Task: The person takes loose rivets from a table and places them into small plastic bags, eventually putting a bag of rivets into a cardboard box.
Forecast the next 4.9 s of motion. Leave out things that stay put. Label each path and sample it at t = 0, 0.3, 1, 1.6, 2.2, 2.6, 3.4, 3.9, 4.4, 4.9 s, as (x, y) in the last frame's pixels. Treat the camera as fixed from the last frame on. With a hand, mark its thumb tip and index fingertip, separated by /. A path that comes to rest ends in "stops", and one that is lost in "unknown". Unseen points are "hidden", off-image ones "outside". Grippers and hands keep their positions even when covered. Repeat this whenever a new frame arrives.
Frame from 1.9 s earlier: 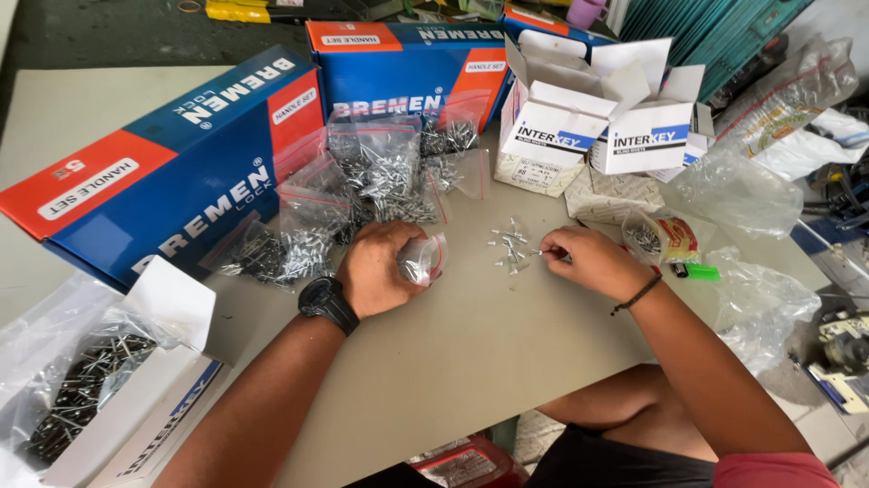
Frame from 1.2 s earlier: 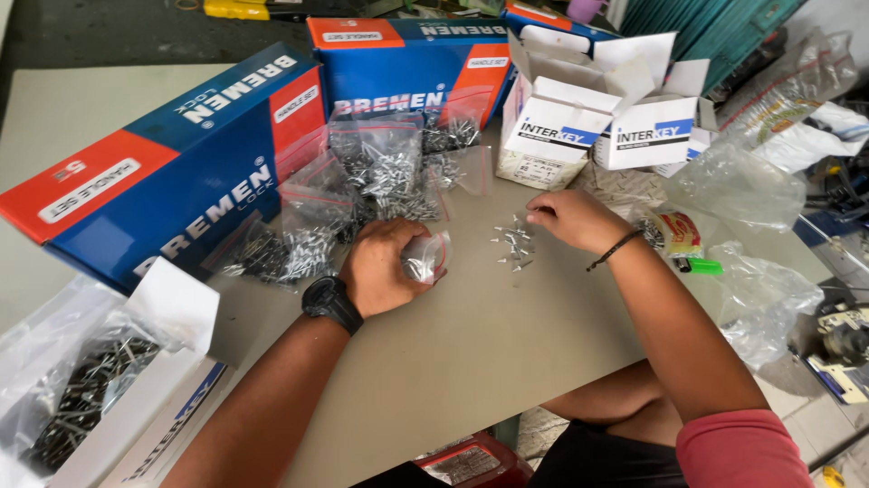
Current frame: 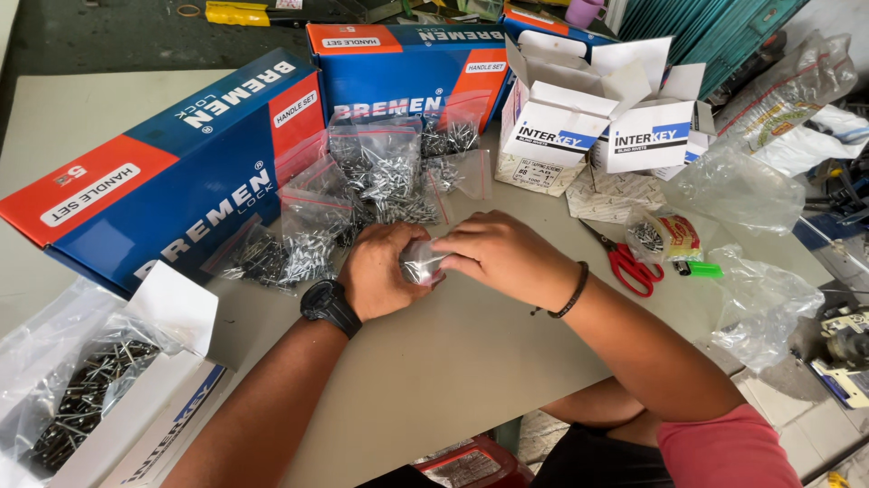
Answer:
left hand: (434, 283)/(427, 242) (433, 280)/(428, 231) (431, 283)/(429, 230) (436, 278)/(429, 221) (432, 283)/(430, 222) (430, 282)/(430, 221) (433, 278)/(428, 217) stops
right hand: (443, 258)/(435, 249) (523, 217)/(517, 211) (511, 238)/(515, 233) (440, 257)/(433, 248) (492, 226)/(494, 227) (510, 233)/(506, 224) (445, 256)/(431, 239) (509, 255)/(508, 253) (516, 249)/(521, 248) (437, 255)/(439, 255)

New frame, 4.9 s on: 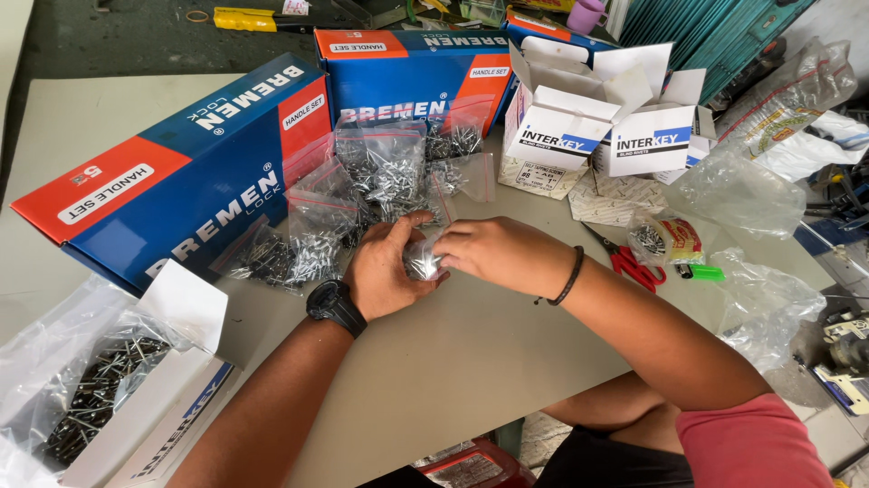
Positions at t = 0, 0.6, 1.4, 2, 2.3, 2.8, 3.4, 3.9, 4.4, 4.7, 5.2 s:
bunch of loose silver rivets: (513, 258) (515, 259) (508, 241) (504, 243) hidden hidden hidden hidden hidden hidden hidden
bunch of loose silver rivets: hidden hidden hidden hidden hidden hidden hidden (671, 209) (504, 255) stops
left hand: (438, 274)/(431, 215) (442, 279)/(431, 214) (440, 279)/(432, 214) (435, 277)/(431, 212) (436, 275)/(429, 210) stops
right hand: (443, 255)/(445, 255) (514, 268)/(509, 255) (523, 243)/(521, 238) (515, 240)/(517, 241) (444, 255)/(437, 242) (639, 221)/(632, 222) (650, 241)/(639, 240) (669, 213)/(670, 226) (512, 257)/(508, 246) (523, 261)/(515, 246) (675, 256)/(661, 254)

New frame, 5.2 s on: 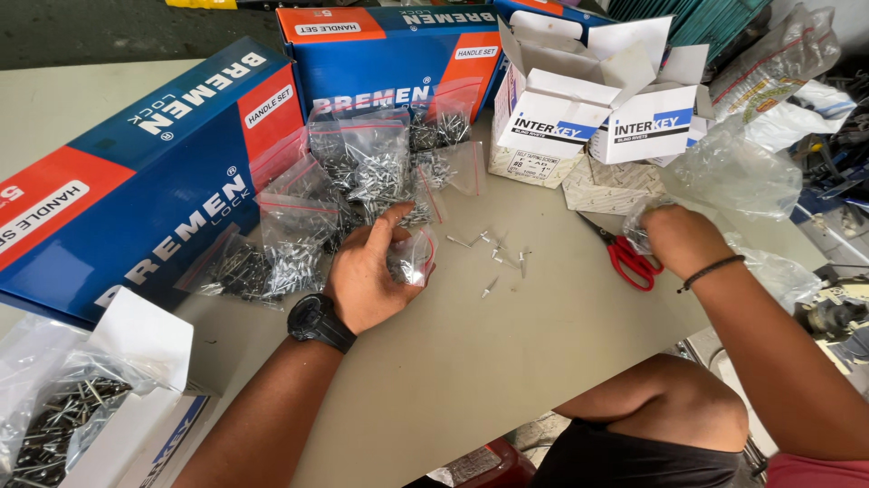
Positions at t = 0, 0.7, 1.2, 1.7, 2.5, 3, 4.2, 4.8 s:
left hand: (426, 280)/(409, 208) (423, 273)/(407, 206) (426, 270)/(407, 203) (428, 267)/(406, 201) (429, 267)/(409, 206) (435, 274)/(413, 207) (447, 280)/(423, 207) (441, 280)/(422, 208)
right hand: (670, 245)/(656, 241) (647, 230)/(645, 232) (610, 213)/(611, 220) (532, 237)/(522, 238) (567, 243)/(555, 238) (672, 209)/(667, 198) (485, 253)/(479, 250) (540, 271)/(538, 270)

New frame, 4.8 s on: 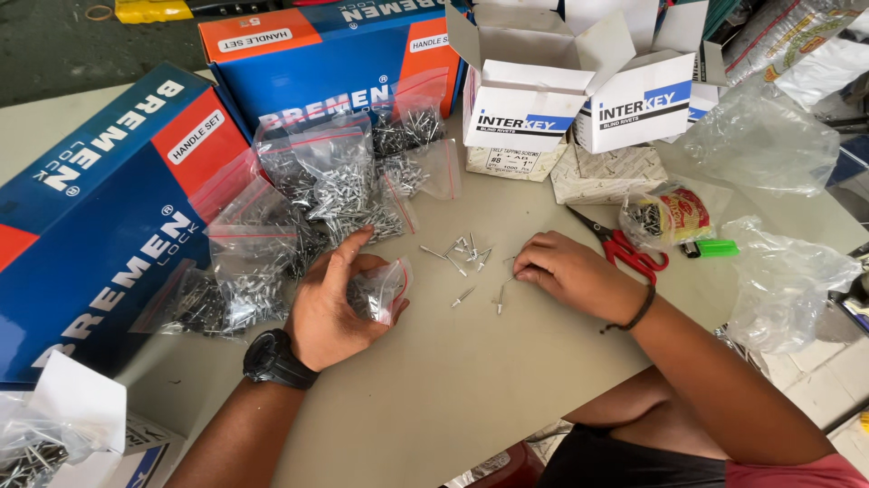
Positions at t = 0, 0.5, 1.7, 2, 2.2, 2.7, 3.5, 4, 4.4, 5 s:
left hand: (401, 302)/(368, 229) (402, 302)/(368, 228) (401, 302)/(368, 228) (398, 304)/(368, 230) (398, 305)/(367, 230) (399, 307)/(369, 229) (399, 304)/(364, 225) (394, 296)/(351, 217) stops
right hand: (519, 277)/(519, 274) (492, 293)/(501, 291) (498, 262)/(503, 256) (422, 281)/(423, 277) (452, 236)/(441, 223) (481, 224)/(482, 218) (413, 279)/(408, 278) (465, 249)/(454, 241) (469, 252)/(478, 251) (398, 264)/(387, 245)

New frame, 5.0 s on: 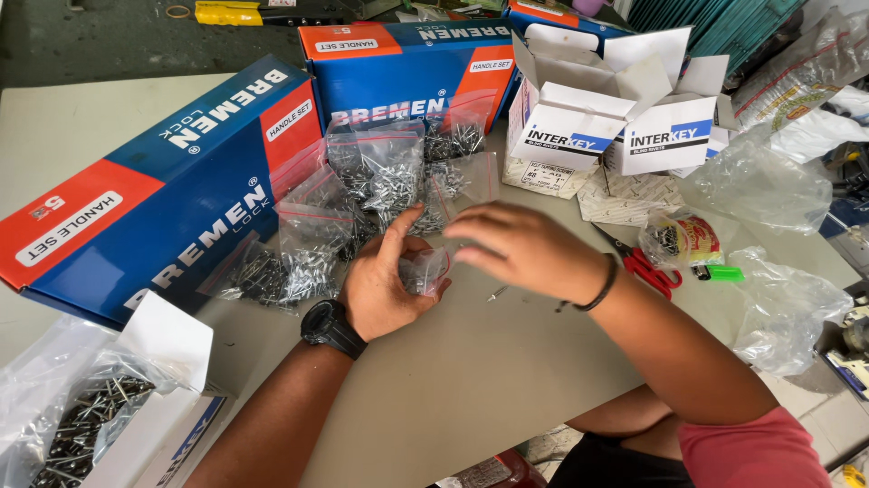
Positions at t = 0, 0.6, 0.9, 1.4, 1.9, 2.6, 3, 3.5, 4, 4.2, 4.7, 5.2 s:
bunch of loose silver rivets: hidden hidden hidden hidden hidden (688, 221) (521, 267) (485, 281) stops
left hand: (445, 286)/(420, 207) (444, 285)/(422, 207) (445, 286)/(423, 207) (444, 288)/(420, 205) (442, 297)/(434, 218) (437, 299)/(435, 221) (439, 295)/(434, 216) (437, 295)/(434, 214) (438, 286)/(422, 207) stops
right hand: (459, 250)/(450, 232) (472, 252)/(472, 244) (491, 258)/(488, 238) (456, 250)/(441, 228) (671, 239)/(671, 237) (684, 224)/(684, 215) (526, 268)/(523, 260) (520, 263)/(510, 257) (452, 268)/(440, 248) (509, 229)/(499, 218) (514, 261)/(515, 256) (534, 242)/(530, 242)

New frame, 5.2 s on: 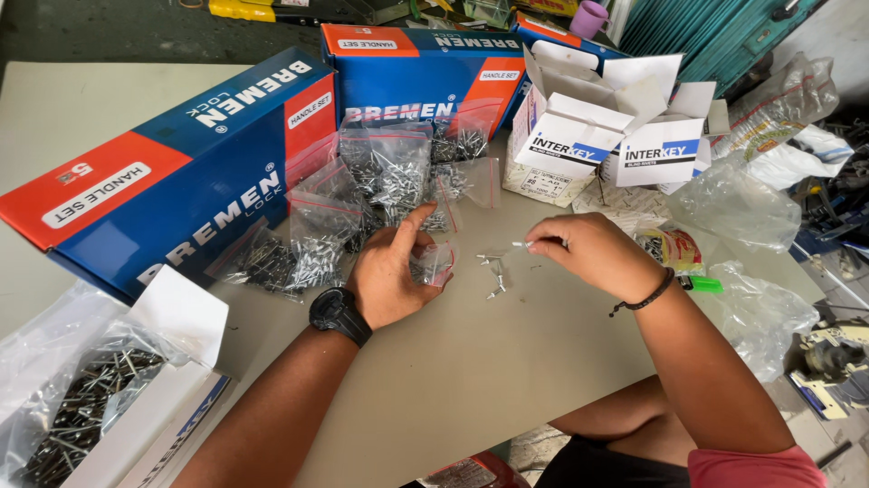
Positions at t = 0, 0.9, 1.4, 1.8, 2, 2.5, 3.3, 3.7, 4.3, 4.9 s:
small clear zip bag of rivets: (432, 264) (431, 264) (433, 265) (432, 264) (431, 264) (432, 266) (430, 263) (434, 263) (431, 223) (416, 227)
bunch of loose silver rivets: (496, 270) (496, 270) (496, 270) (496, 270) (491, 287) (491, 270) (489, 254) (488, 244) hidden hidden
left hand: (444, 280)/(433, 203) (444, 282)/(432, 203) (446, 280)/(434, 203) (442, 280)/(431, 203) (442, 281)/(431, 202) (443, 284)/(431, 203) (443, 279)/(429, 200) (447, 280)/(430, 201) (424, 237)/(398, 215) (451, 250)/(445, 225)
right hand: (535, 243)/(530, 243) (488, 259)/(491, 259) (490, 254)/(486, 247) (482, 248)/(466, 241) (492, 279)/(488, 277) (502, 267)/(508, 265) (479, 287)/(470, 273) (490, 250)/(488, 240) (453, 210)/(448, 212) (448, 240)/(443, 207)

